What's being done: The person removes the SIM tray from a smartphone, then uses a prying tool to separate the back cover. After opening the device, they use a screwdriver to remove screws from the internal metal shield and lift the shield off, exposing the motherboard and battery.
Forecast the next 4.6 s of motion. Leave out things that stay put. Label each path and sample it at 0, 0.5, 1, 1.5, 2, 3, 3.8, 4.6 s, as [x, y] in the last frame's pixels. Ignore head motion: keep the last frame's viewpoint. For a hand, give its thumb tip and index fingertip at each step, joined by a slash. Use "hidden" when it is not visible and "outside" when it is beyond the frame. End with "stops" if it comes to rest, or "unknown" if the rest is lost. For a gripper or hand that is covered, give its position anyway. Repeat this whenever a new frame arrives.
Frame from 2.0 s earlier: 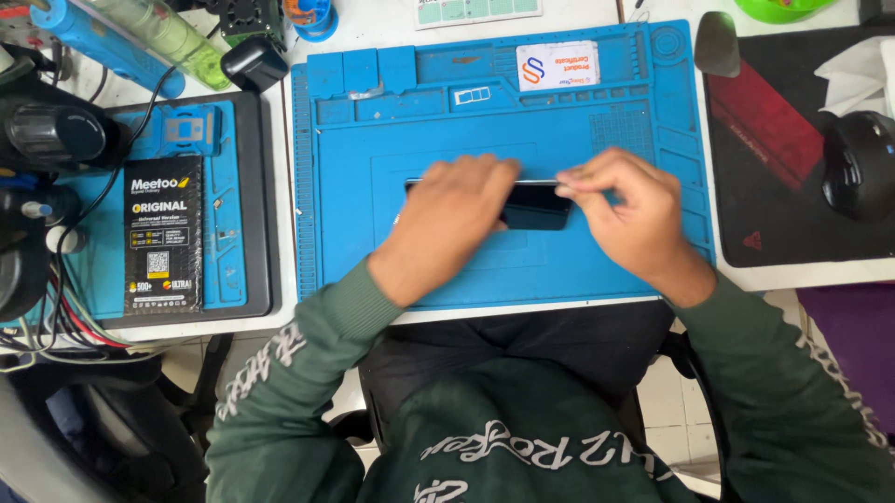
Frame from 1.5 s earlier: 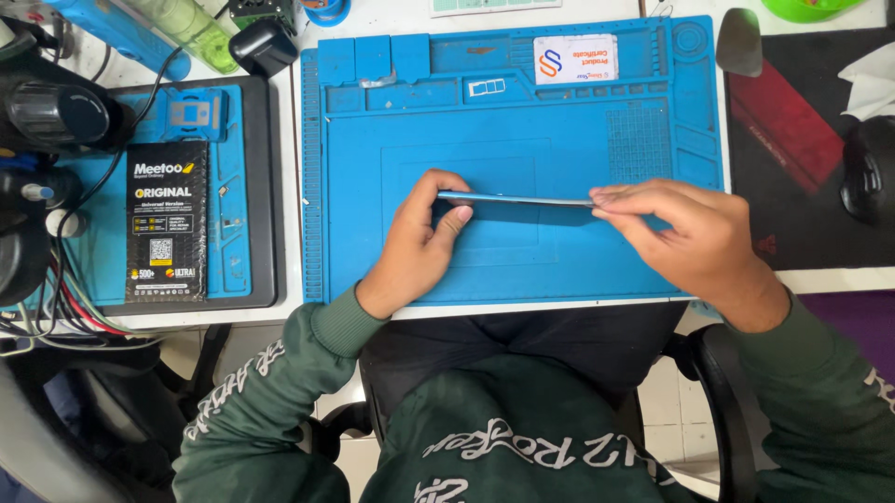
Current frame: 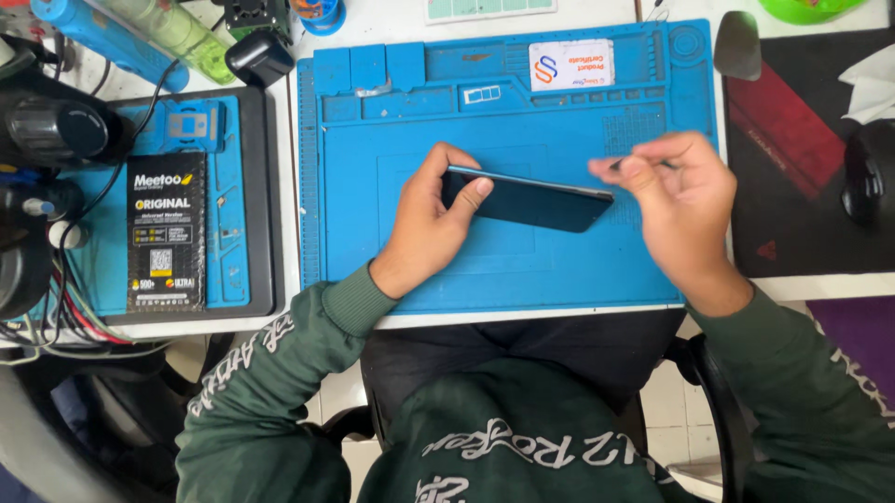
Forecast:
smartphone: [526, 200] [519, 198] [511, 198] [520, 199] [528, 199] [520, 195] [517, 155] [521, 169]
thin metal prying tool: [629, 165] [576, 186] [559, 184] [542, 182] [524, 179] [521, 182] [582, 158] [579, 161]
left hand: [491, 182]/[475, 174] [491, 183]/[476, 174] [493, 183]/[478, 177] [501, 188]/[485, 179] [508, 203]/[498, 178] [511, 199]/[508, 178] [556, 177]/[478, 109] [551, 196]/[489, 112]
right hand: [619, 167]/[628, 164] [585, 190]/[588, 180] [559, 191]/[565, 193] [544, 185]/[544, 182] [541, 176]/[540, 171] [533, 182]/[537, 172] [581, 175]/[608, 177] [592, 161]/[607, 159]

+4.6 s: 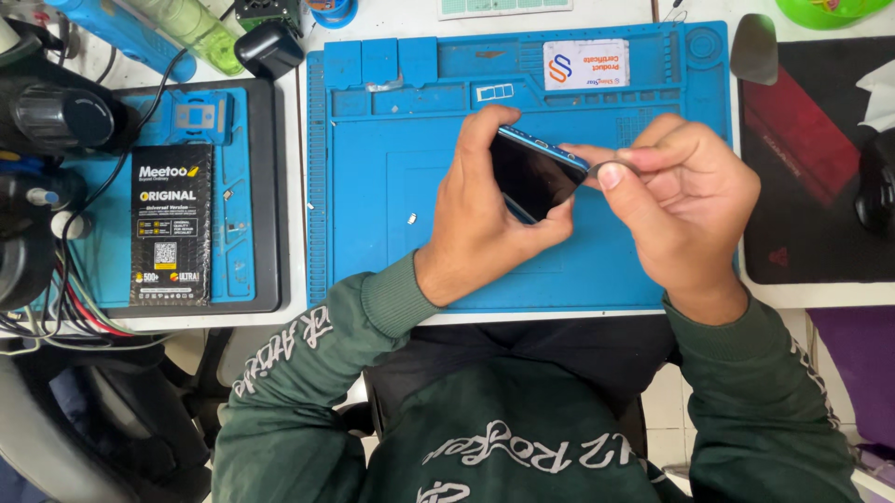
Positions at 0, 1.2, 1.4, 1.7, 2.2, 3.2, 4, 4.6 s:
smartphone: [537, 173] [558, 175] [556, 179] [557, 186] [543, 187] [547, 218] [529, 218] [539, 220]
thin metal prying tool: [598, 168] [604, 142] [617, 142] [579, 160] [589, 169] [607, 186] [593, 188] [592, 194]
left hand: [566, 201]/[506, 114] [574, 201]/[525, 119] [576, 208]/[527, 124] [579, 210]/[533, 124] [583, 211]/[541, 129] [535, 241]/[561, 177] [516, 225]/[556, 178] [523, 236]/[543, 169]
right hand: [612, 167]/[628, 167] [614, 139]/[629, 138] [627, 149]/[642, 146] [591, 160]/[609, 163] [561, 175]/[567, 178] [622, 184]/[633, 177] [598, 189]/[612, 200] [607, 198]/[614, 197]

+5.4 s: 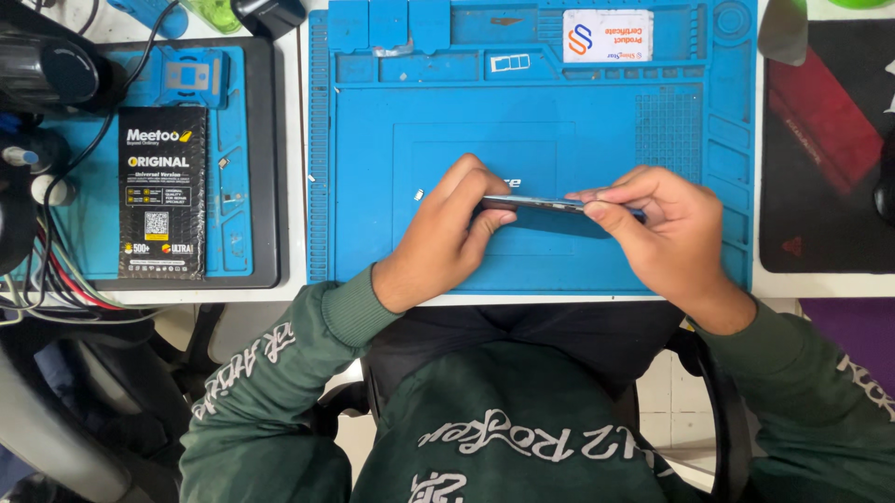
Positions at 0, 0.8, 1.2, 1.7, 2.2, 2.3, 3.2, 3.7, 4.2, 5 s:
smartphone: [545, 207] [539, 204] [527, 205] [548, 210] [542, 201] [541, 205] [518, 163] [549, 160] [547, 160] [548, 171]
thin metal prying tool: [585, 204] [547, 197] [539, 198] [565, 189] [553, 192] [551, 189] [574, 155] [631, 158] [623, 149] [615, 164]
left hand: [512, 218]/[504, 198] [526, 212]/[517, 188] [531, 210]/[521, 181] [535, 207]/[519, 177] [535, 205]/[519, 176] [536, 205]/[520, 175] [549, 189]/[474, 123] [582, 210]/[488, 86] [581, 207]/[490, 91] [593, 199]/[483, 121]
right hand: [598, 207]/[609, 203] [559, 201]/[562, 188] [543, 202]/[554, 202] [570, 187]/[575, 185] [563, 188]/[573, 188] [562, 191]/[571, 191] [579, 164]/[595, 162] [650, 154]/[672, 152] [641, 147]/[663, 143] [616, 159]/[644, 173]

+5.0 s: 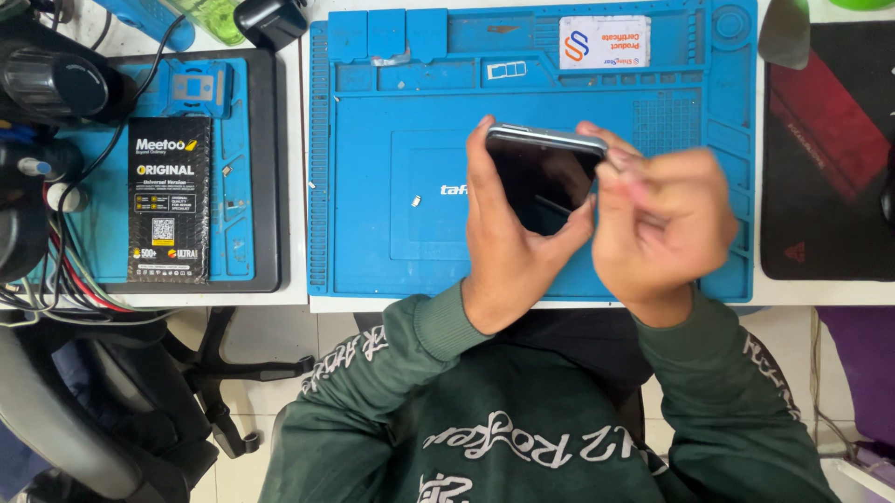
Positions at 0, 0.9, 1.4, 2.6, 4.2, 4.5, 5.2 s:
smartphone: [545, 173] [587, 161] [493, 92] [504, 113] [568, 189] [568, 189] [554, 165]
silver phone back cover: hidden hidden [524, 71] [516, 101] [572, 253] [566, 241] [553, 239]
thin metal prying tool: [610, 165] [636, 90] [558, 124] [553, 102] hidden hidden hidden
left hand: [592, 201]/[482, 125] [598, 219]/[557, 70] [529, 97]/[491, 44] [526, 143]/[504, 41] [512, 244]/[511, 217] [495, 240]/[501, 226] [482, 286]/[493, 275]
right hand: [611, 160]/[638, 173] [643, 90]/[667, 76] [557, 144]/[545, 105] [541, 206]/[555, 77] unknown

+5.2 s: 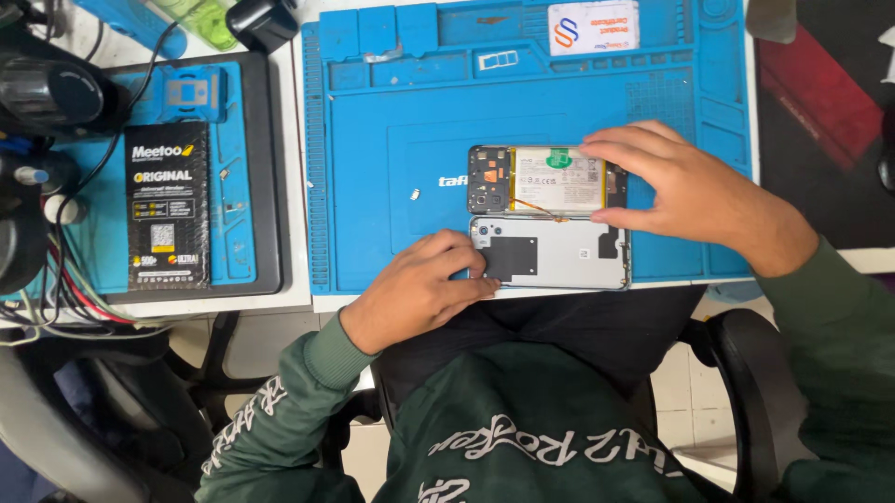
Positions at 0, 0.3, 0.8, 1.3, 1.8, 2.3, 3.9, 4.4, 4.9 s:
smartphone: [547, 179] [565, 176] [562, 156] [562, 156] [549, 163] [546, 169] [544, 176] stops
silver phone back cover: [550, 253] [563, 250] [565, 229] [561, 235] [556, 255] stops
red-capped screwdriver: hidden hidden hidden hidden [649, 202] [647, 187] [531, 177] [517, 222] [528, 209]
left hand: [482, 303]/[493, 291] [506, 294]/[518, 280] [487, 241]/[488, 218] [485, 246]/[475, 185] [492, 214]/[494, 125] [488, 220]/[491, 140] [402, 212]/[407, 212] unknown
right hand: [599, 225]/[577, 153] [621, 211]/[613, 133] outside unknown

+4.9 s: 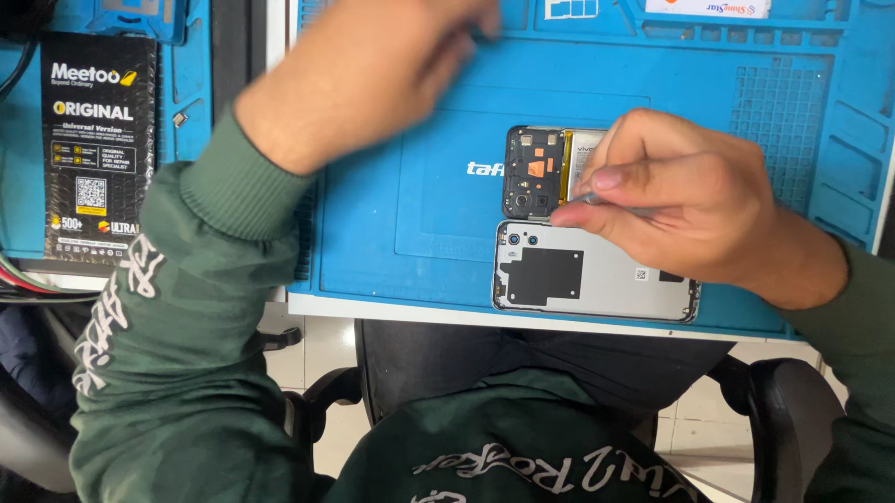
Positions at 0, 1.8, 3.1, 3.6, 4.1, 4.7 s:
red-capped screwdriver: [598, 200] hidden hidden hidden outside outside
left hand: [442, 53]/[455, 38] [531, 32]/[554, 2] [524, 31]/outside outside outside outside

